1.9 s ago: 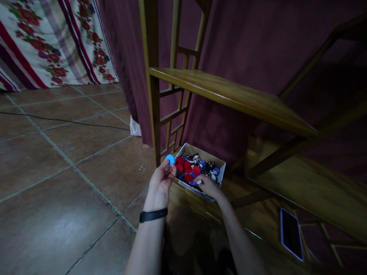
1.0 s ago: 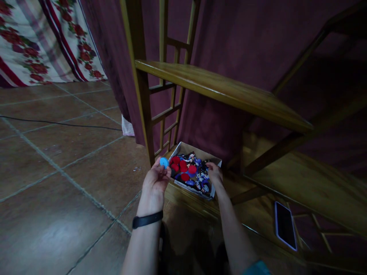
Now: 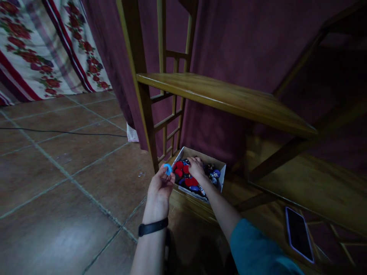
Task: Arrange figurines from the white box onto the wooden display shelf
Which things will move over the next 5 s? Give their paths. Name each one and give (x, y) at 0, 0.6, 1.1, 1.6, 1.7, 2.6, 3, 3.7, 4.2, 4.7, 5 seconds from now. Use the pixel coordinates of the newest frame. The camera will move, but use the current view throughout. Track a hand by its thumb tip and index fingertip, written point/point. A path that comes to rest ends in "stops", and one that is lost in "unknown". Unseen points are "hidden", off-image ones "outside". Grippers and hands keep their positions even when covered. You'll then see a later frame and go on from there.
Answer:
round blue figurine base: (167, 169) (165, 169) (163, 169) (169, 167) (172, 167) (209, 176) (211, 181) (212, 184) (210, 183) (210, 186) (210, 188)
small white and blue cartoon figurine: hidden hidden (196, 163) (198, 161) (198, 162) (224, 180) (223, 178) (218, 180) (216, 180) (214, 181) (213, 182)
left hand: (168, 170)/(165, 167) (165, 170)/(162, 167) (162, 171)/(160, 166) (171, 170)/(166, 164) (174, 170)/(170, 164) (213, 177)/(208, 171) (218, 189)/(213, 175) (220, 192)/(218, 181) (217, 189)/(208, 180) (210, 186)/(208, 183) (209, 186)/(207, 184)
right hand: (191, 165)/(187, 159) (202, 173)/(198, 168) (200, 169)/(196, 166) (198, 163)/(197, 161) (199, 164)/(198, 162) (227, 183)/(226, 177) (226, 182)/(226, 174) (219, 184)/(220, 175) (219, 184)/(218, 175) (216, 184)/(215, 176) (215, 186)/(213, 177)

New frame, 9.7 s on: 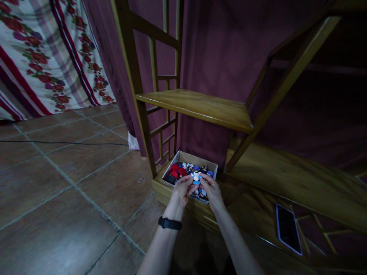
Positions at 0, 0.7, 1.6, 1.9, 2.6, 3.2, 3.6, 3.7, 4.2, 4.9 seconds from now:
round blue figurine base: (196, 183) (196, 192) (218, 263) (222, 271) (228, 274) (226, 271) (227, 269) (227, 270) (230, 266) (229, 267)
small white and blue cartoon figurine: (197, 176) (196, 185) (217, 250) (222, 257) (229, 262) (227, 259) (227, 257) (227, 257) (230, 254) (227, 256)
left hand: (194, 178)/(193, 177) (195, 186)/(194, 184) (213, 252)/(211, 247) (218, 259)/(214, 252) (224, 259)/(222, 256) (225, 260)/(221, 254) (225, 262)/(221, 254) (225, 262)/(221, 254) (231, 271)/(224, 252) outside/(228, 260)
right hand: (202, 179)/(200, 175) (203, 189)/(201, 185) (229, 263)/(223, 252) (234, 274)/(230, 263) (239, 273)/(235, 261) (237, 271)/(234, 258) (236, 270)/(233, 257) (236, 270)/(233, 258) (237, 263)/(234, 252) (236, 270)/(233, 254)

